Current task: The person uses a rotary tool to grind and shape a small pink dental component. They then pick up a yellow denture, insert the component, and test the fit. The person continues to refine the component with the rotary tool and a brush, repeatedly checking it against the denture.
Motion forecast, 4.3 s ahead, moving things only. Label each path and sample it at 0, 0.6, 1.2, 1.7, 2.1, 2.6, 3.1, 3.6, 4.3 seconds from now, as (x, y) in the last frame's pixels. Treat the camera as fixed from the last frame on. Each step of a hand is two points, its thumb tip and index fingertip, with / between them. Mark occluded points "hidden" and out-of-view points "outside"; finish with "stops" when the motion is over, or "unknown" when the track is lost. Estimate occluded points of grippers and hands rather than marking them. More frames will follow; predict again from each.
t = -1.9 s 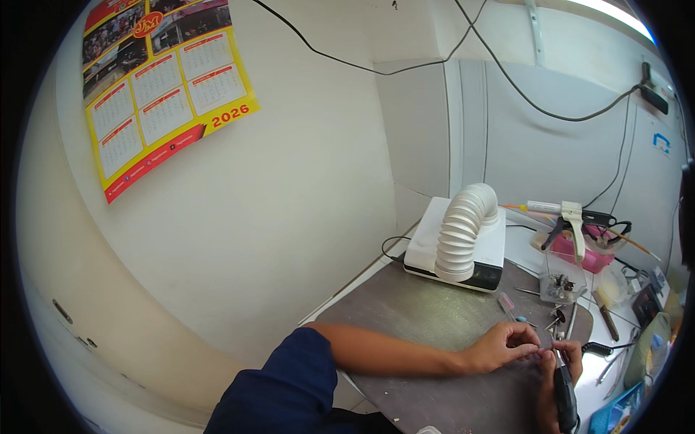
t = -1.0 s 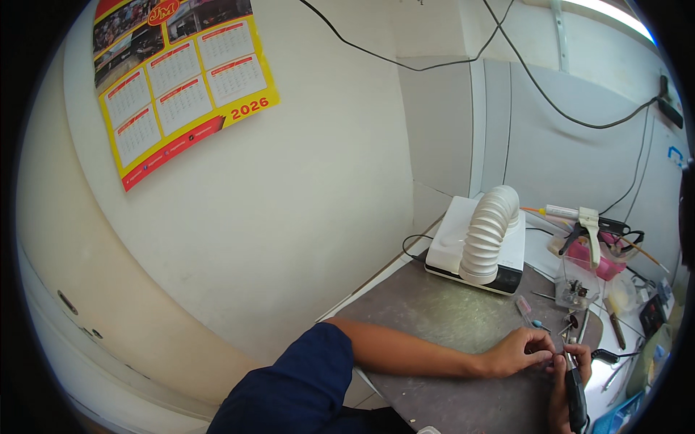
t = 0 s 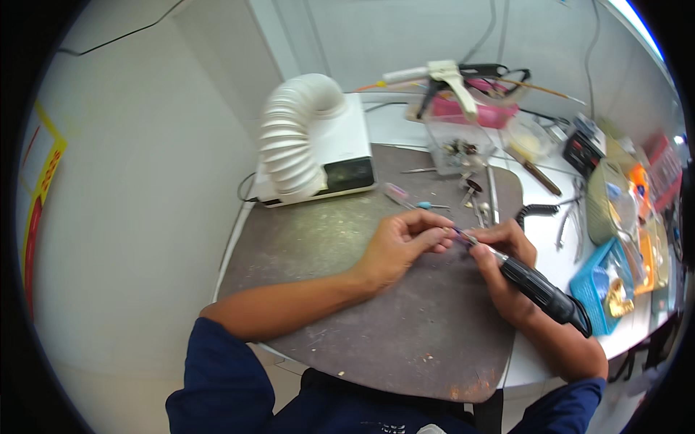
black rotary tool handpiece: (529, 283) (523, 287) (521, 284) (514, 285) (500, 271) (503, 259) (496, 262) (490, 264) (487, 266)
small dental component: (452, 230) (445, 237) (446, 239) (439, 242) (434, 232) hidden hidden hidden hidden
left hand: (443, 233)/(450, 225) (440, 239)/(446, 232) (443, 240)/(448, 234) (435, 240)/(439, 234) (433, 234)/(433, 229) (428, 220)/(427, 216) (427, 218)/(429, 227) (429, 226)/(428, 229) (424, 228)/(424, 225)
right hand: (479, 248)/(481, 241) (468, 258)/(472, 248) (466, 256)/(467, 245) (461, 258)/(462, 247) (457, 250)/(461, 243) (457, 244)/(465, 236) (454, 246)/(465, 238) (454, 251)/(463, 242) (453, 253)/(460, 243)

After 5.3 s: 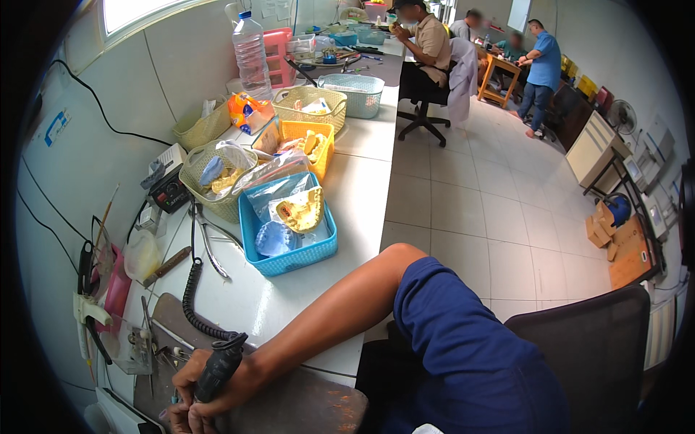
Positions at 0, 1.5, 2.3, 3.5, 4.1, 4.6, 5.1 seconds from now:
black rotary tool handpiece: (218, 370) (237, 368) (246, 370) (241, 368) (238, 373) (234, 375) (232, 374)

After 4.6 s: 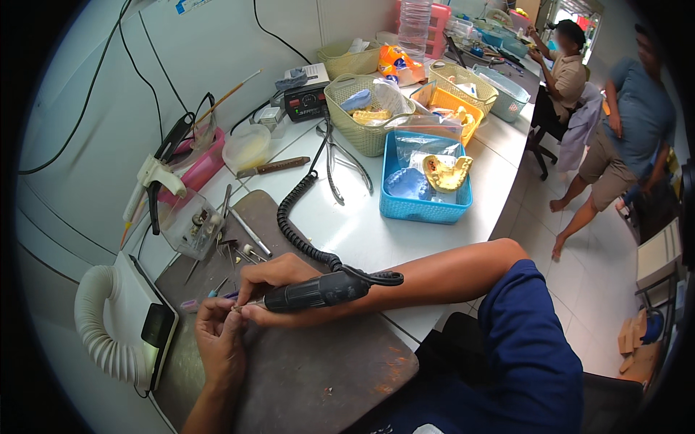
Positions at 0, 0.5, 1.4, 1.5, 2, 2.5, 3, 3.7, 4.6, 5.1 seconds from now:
black rotary tool handpiece: (307, 294) (304, 292) (310, 291) (309, 291) (309, 292) (313, 289) (327, 286) (326, 288) (323, 289) (329, 284)
small dental component: (236, 308) (234, 306) (239, 306) (239, 306) (239, 308) (242, 307) (241, 305) (254, 307) (252, 308) (248, 307)
left hand: (237, 312)/(229, 303) (236, 311)/(228, 304) (238, 311)/(231, 303) (238, 311)/(230, 303) (240, 313)/(232, 303) (240, 311)/(234, 301) (238, 309)/(240, 299) (250, 311)/(252, 303) (244, 309)/(254, 305) (242, 308)/(249, 301)
right hand: (254, 317)/(254, 302) (250, 313)/(252, 299) (254, 315)/(255, 301) (253, 315)/(254, 301) (253, 316)/(255, 301) (257, 315)/(255, 301) (262, 302)/(260, 295) (263, 309)/(261, 302) (262, 311)/(261, 304) (263, 305)/(263, 299)

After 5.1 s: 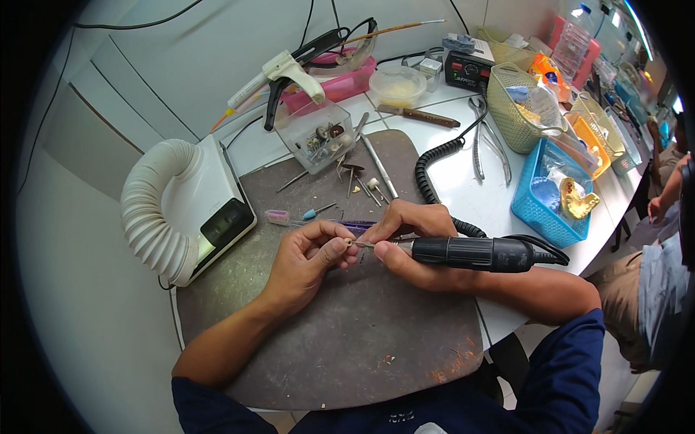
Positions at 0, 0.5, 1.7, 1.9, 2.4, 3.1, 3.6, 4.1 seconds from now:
black rotary tool handpiece: (458, 253) (444, 256) (422, 251) (424, 249) (426, 248) (432, 247) (442, 247) (424, 253)
left hand: (343, 241)/(350, 236) (339, 242)/(344, 235) (335, 243)/(332, 233) (336, 244)/(332, 232) (337, 243)/(334, 234) (339, 242)/(337, 234) (340, 242)/(339, 233) (347, 248)/(336, 219)
right hand: (379, 247)/(379, 241) (370, 250)/(370, 240) (360, 251)/(370, 239) (361, 250)/(370, 240) (362, 251)/(368, 241) (364, 251)/(366, 240) (368, 248)/(369, 239) (361, 249)/(355, 232)

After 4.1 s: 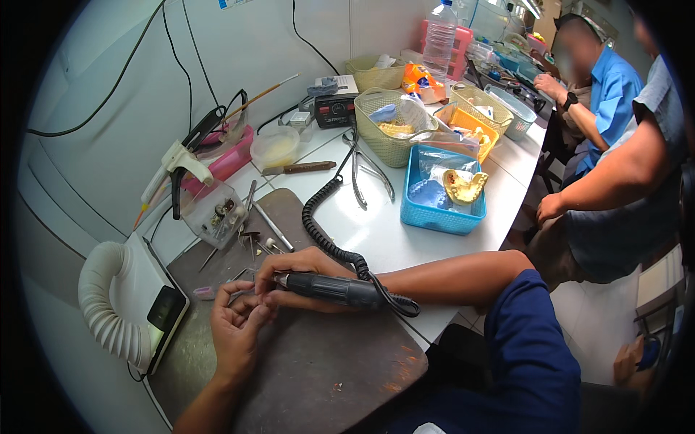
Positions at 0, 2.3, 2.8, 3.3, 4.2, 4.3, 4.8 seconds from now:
black rotary tool handpiece: (327, 289) (339, 265) (332, 287) (331, 294) (346, 281) stops
right hand: (270, 302)/(263, 289) (279, 274)/(278, 265) (276, 295)/(269, 285) (276, 303)/(270, 292) (289, 289)/(286, 277) (289, 291)/(286, 277) (283, 298)/(278, 284)

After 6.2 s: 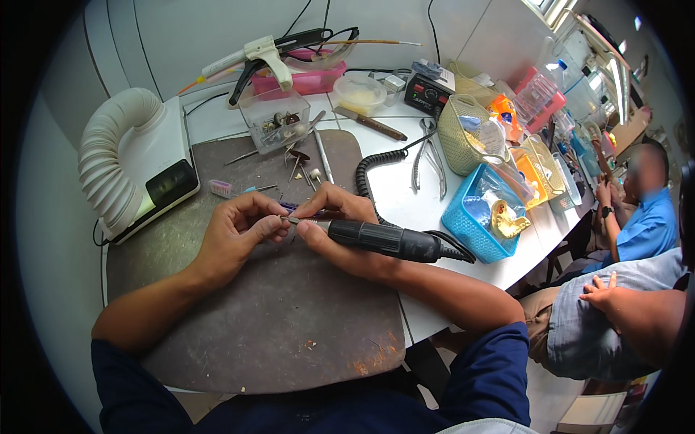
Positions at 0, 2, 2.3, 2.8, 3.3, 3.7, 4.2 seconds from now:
left hand: (280, 221)/(284, 215) (278, 219)/(284, 232) (277, 217)/(285, 232) (282, 220)/(279, 242) (288, 225)/(288, 229) (289, 224)/(292, 214) (294, 227)/(295, 217)
right hand: (301, 227)/(305, 215) (297, 234)/(301, 224) (297, 236)/(297, 224) (297, 242)/(297, 227) (303, 235)/(304, 224) (314, 227)/(315, 215) (316, 224)/(317, 216)

